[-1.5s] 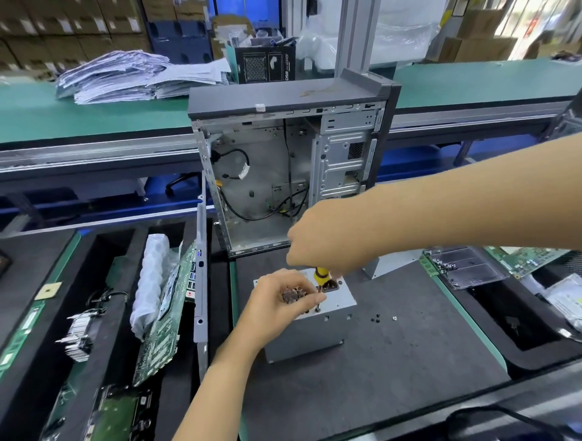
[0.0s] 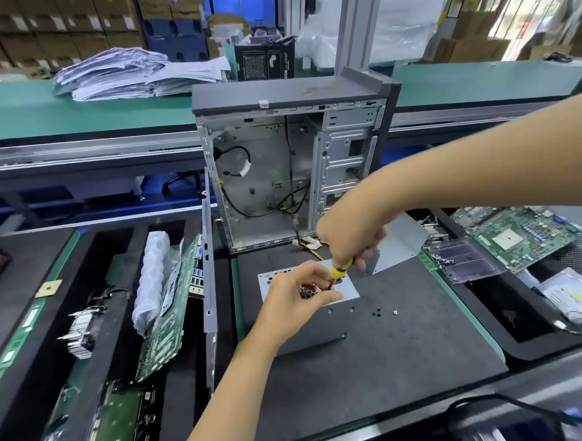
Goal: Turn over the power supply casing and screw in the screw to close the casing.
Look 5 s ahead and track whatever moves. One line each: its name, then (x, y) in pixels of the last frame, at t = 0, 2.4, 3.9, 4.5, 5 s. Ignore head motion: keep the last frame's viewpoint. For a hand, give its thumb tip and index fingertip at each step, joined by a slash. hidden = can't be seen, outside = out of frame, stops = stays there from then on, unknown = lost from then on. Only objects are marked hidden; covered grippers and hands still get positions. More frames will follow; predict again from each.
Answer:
power supply casing with circuit board and wires: (308, 314) (309, 314) (308, 305) (308, 303) (311, 295)
yellow and black screwdriver: (338, 270) (352, 230) (398, 298) (466, 254) (458, 254)
left hand: (336, 289)/(333, 287) (322, 297)/(325, 293) (293, 323)/(292, 321) (282, 272)/(293, 265) (285, 267)/(294, 264)
right hand: (339, 255)/(359, 256) (348, 225)/(359, 228) (392, 313)/(398, 310) (450, 260)/(451, 265) (449, 258)/(453, 262)

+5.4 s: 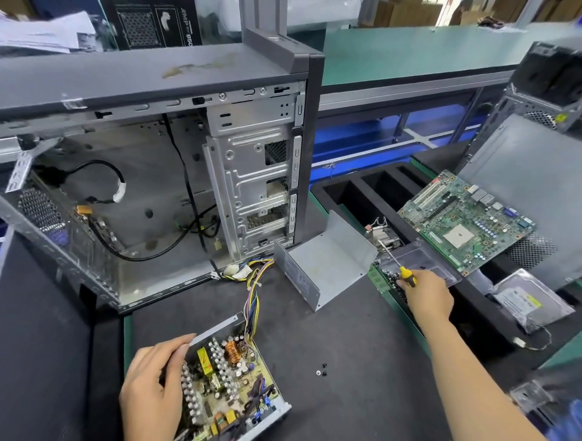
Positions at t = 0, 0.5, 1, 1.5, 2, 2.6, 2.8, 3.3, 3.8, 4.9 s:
power supply casing with circuit board and wires: (225, 382) (225, 383) (224, 386) (224, 427) outside outside outside (221, 435) (220, 439) (228, 439)
yellow and black screwdriver: (406, 273) (403, 270) (365, 315) (347, 352) (282, 416) (293, 393) (266, 337) (264, 322) (250, 314) (266, 320)
left hand: (183, 346)/(198, 338) (184, 351)/(197, 338) (183, 349)/(194, 339) (164, 387)/(169, 386) (172, 406)/(171, 417) (169, 403)/(168, 426) (175, 383)/(188, 387) (190, 366)/(208, 364) (212, 364)/(228, 355) (254, 362)/(255, 343)
right hand: (401, 279)/(405, 284) (402, 279)/(405, 274) (350, 322)/(367, 339) (333, 357)/(333, 360) (266, 412)/(268, 385) (275, 395)/(302, 408) (244, 342)/(252, 352) (237, 336)/(236, 343) (240, 347)/(238, 349) (267, 321)/(266, 325)

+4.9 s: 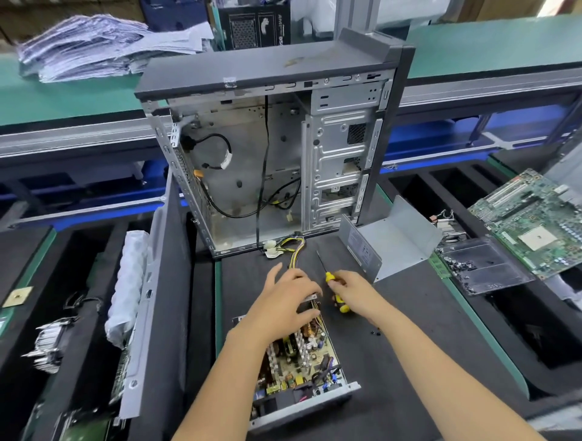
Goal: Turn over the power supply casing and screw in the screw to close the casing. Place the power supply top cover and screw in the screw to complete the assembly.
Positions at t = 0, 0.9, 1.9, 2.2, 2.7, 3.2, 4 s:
grey U-shaped metal power supply cover: (390, 241) (390, 241) (390, 241) (390, 241) (390, 238) (399, 230) (370, 250)
left hand: (320, 306)/(321, 293) (309, 299)/(275, 303) (267, 257)/(268, 283) (283, 258)/(281, 257) (307, 262)/(318, 255) (324, 291)/(316, 302) (310, 272)/(326, 277)
right hand: (331, 281)/(329, 286) (299, 312)/(296, 303) (324, 308)/(317, 288) (372, 246)/(372, 238) (382, 255)/(381, 255) (452, 219)/(446, 232) (405, 268)/(401, 258)

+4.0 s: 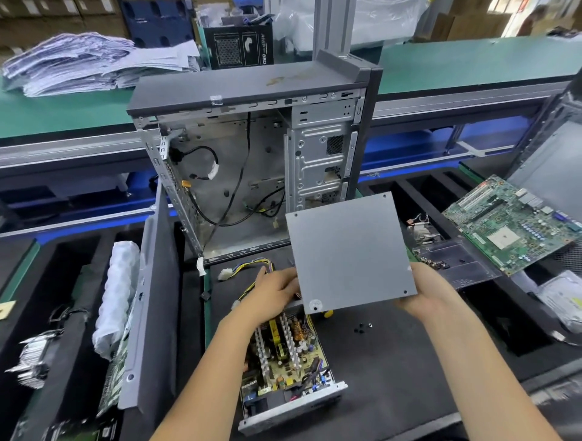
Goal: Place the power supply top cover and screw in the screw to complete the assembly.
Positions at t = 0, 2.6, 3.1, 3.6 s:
grey U-shaped metal power supply cover: (350, 252) (287, 353) (284, 315) (306, 278)
left hand: (296, 275)/(311, 278) (223, 347)/(231, 367) (220, 314)/(228, 357) (223, 234)/(258, 255)
right hand: (382, 267)/(378, 257) (326, 321)/(343, 332) (329, 306)/(340, 313) (335, 247)/(337, 250)

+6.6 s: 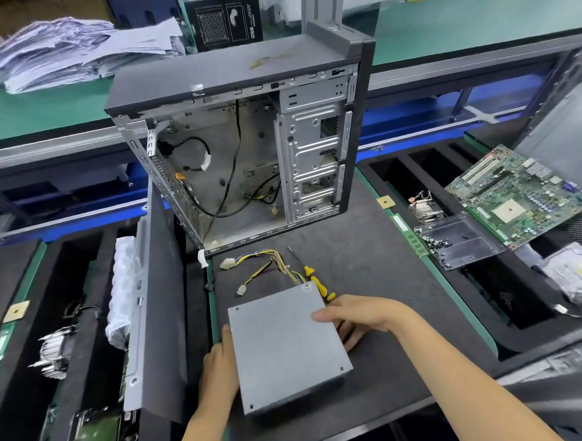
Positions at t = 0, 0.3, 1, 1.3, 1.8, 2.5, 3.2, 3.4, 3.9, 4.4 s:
power supply casing with circuit board and wires: (291, 359) (295, 360) (291, 357) (291, 355) (290, 355) (283, 357) (278, 366) (279, 370) (279, 372) (292, 361)
left hand: (225, 348)/(219, 320) (225, 345)/(221, 319) (230, 346)/(221, 314) (226, 347)/(219, 315) (223, 333)/(229, 365) (249, 330)/(247, 310) (252, 344)/(233, 309) (255, 348)/(233, 311) (249, 335)/(242, 311) (251, 331)/(244, 304)
right hand: (312, 316)/(313, 329) (312, 313)/(315, 329) (310, 319)/(316, 325) (314, 320)/(328, 322) (313, 324)/(322, 335) (317, 326)/(321, 338) (311, 294)/(305, 285) (311, 294)/(304, 287) (342, 284)/(334, 278) (375, 312)/(372, 310)

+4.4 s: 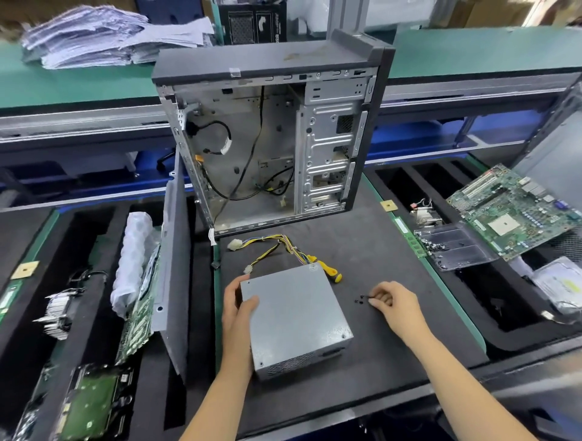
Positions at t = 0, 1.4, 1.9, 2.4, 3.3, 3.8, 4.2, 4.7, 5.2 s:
yellow and black screwdriver: (314, 260) (314, 260) (325, 227) (267, 247) (274, 274) (268, 282) (270, 290) (277, 286) (278, 284)
small silver screw: (369, 297) (248, 268) (244, 270) (242, 255) (247, 276) (245, 280) stops
left hand: (256, 302)/(251, 277) (241, 268)/(245, 272) (249, 277)/(248, 272) (239, 257)/(252, 261) (241, 280)/(253, 271) (244, 285)/(248, 275) (247, 284)/(248, 278) stops
right hand: (372, 301)/(370, 299) (327, 261)/(331, 260) (334, 224)/(337, 226) (245, 252)/(240, 248) (270, 280)/(263, 271) (270, 283)/(261, 277) (266, 280)/(260, 282) (271, 291)/(252, 285) (267, 289)/(248, 287)

